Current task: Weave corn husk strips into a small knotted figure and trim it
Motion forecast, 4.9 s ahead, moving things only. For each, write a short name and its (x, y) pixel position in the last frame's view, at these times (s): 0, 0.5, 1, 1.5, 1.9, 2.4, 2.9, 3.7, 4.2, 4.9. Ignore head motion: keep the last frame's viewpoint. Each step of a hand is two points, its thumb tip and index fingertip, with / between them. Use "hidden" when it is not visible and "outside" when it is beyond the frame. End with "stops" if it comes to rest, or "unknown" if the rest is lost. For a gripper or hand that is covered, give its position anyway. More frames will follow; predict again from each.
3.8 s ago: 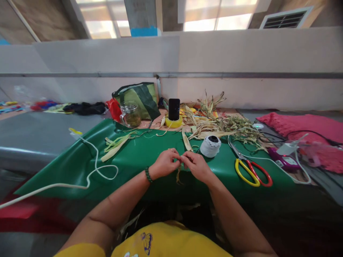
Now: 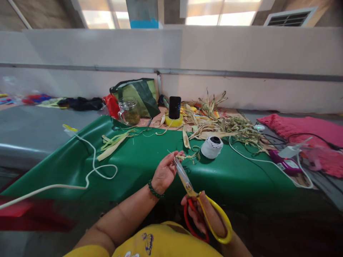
small knotted corn husk figure: (183, 157) (183, 153) (182, 153) (183, 155) (179, 153) (158, 148) (176, 162) (179, 167) (181, 171) (181, 173)
scissors with red and yellow handles: (193, 197) (191, 193) (192, 192) (192, 193) (204, 215) (244, 168) (249, 166) stops
left hand: (174, 154)/(176, 153) (173, 154)/(175, 154) (173, 154)/(174, 155) (174, 155)/(175, 155) (175, 151)/(176, 146) (158, 141)/(162, 129) (181, 151)/(180, 137) (186, 167)/(185, 164) (186, 176)/(184, 174) (185, 177)/(183, 175)
right hand: (200, 190)/(182, 203) (198, 186)/(179, 199) (200, 184)/(179, 199) (199, 184)/(181, 200) (205, 219)/(195, 216) (244, 169)/(249, 167) (181, 161)/(175, 160) (187, 168)/(186, 168) (185, 171)/(184, 174) (185, 173)/(185, 177)

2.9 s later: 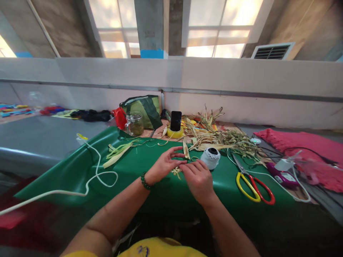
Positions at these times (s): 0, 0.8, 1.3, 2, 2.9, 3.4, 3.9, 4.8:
small knotted corn husk figure: (176, 171) (179, 175) (181, 179) (182, 181) (175, 176) (169, 170) (174, 176) (173, 185)
scissors with red and yellow handles: (247, 178) (247, 178) (247, 178) (247, 178) (246, 176) (253, 199) (240, 204) (205, 218)
left hand: (181, 159)/(181, 147) (185, 175)/(185, 173) (186, 184)/(184, 183) (185, 185)/(183, 183) (179, 175)/(179, 175) (174, 169)/(173, 171) (178, 175)/(177, 175) (179, 187)/(176, 187)
right hand: (182, 170)/(176, 168) (187, 176)/(186, 177) (185, 179)/(184, 183) (185, 181)/(185, 186) (250, 180)/(251, 180) (267, 214)/(264, 198) unknown

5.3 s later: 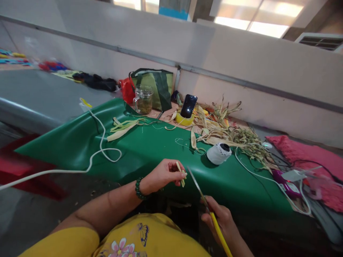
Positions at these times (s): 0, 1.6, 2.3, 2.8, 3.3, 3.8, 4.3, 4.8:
small knotted corn husk figure: (181, 173) (178, 161) (178, 161) (182, 173) (171, 157) (174, 162) stops
scissors with red and yellow handles: (209, 210) (203, 207) (219, 200) (208, 205) (206, 201) (203, 208) (202, 207) (205, 211)
left hand: (191, 177)/(184, 175) (184, 160)/(175, 160) (183, 165)/(178, 160) (185, 175)/(181, 170) (178, 161)/(177, 158) (183, 165)/(177, 169) (185, 166)/(178, 170) (184, 168)/(177, 172)
right hand: (205, 214)/(201, 203) (209, 227)/(189, 204) (229, 219)/(204, 193) (220, 221)/(193, 193) (215, 215)/(192, 191) (212, 224)/(188, 207) (209, 222)/(189, 208) (216, 229)/(190, 213)

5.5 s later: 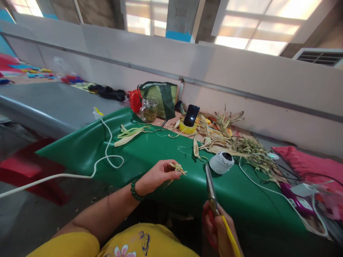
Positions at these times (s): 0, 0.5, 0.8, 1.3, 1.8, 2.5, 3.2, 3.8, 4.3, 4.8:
small knotted corn husk figure: (178, 169) (180, 145) (186, 137) (183, 135) (181, 131) (181, 132) (179, 135) (179, 133) (177, 132) (177, 135)
scissors with red and yellow handles: (215, 211) (196, 163) stops
left hand: (185, 174)/(180, 173) (185, 149)/(177, 149) (192, 143)/(187, 143) (186, 140)/(184, 141) (184, 135)/(182, 136) (182, 135)/(182, 132) (184, 134)/(178, 138) (183, 133)/(178, 138) (183, 133)/(180, 136) (182, 140)/(186, 136)
right hand: (212, 212)/(201, 210) (198, 168)/(198, 163) (187, 138)/(187, 139) (184, 133)/(186, 137) (185, 130)/(186, 135) (182, 133)/(182, 134) (181, 137)/(182, 141) (182, 133)/(184, 142) (183, 136)/(183, 140) (185, 135)/(185, 141)

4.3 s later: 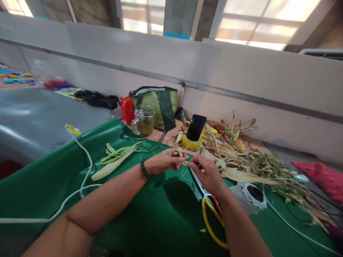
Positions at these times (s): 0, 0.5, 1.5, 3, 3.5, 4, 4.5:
small knotted corn husk figure: (181, 156) (181, 160) (195, 157) (190, 162) (189, 164) (190, 167) (189, 159)
left hand: (191, 161)/(186, 162) (189, 171)/(193, 161) (189, 153)/(189, 159) (190, 169)/(185, 166) (193, 169)/(190, 167) (190, 170)/(189, 172) (189, 166)/(185, 165)
right hand: (189, 162)/(190, 168) (192, 161)/(193, 168) (201, 151)/(202, 154) (192, 157)/(193, 154) (189, 160)/(191, 162) (190, 164)/(190, 169) (196, 152)/(190, 156)

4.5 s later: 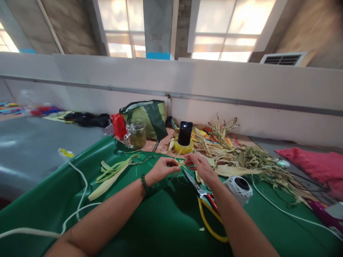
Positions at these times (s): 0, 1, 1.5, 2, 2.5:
small knotted corn husk figure: (181, 163) (182, 166) (295, 191) hidden hidden
left hand: (182, 169)/(179, 169) (177, 156)/(176, 155) (176, 156)/(175, 158) (157, 141)/(155, 136) (132, 130)/(130, 139)
right hand: (185, 156)/(182, 161) (190, 171)/(188, 170) (310, 193)/(300, 196) (254, 206)/(254, 197) (246, 208)/(243, 205)

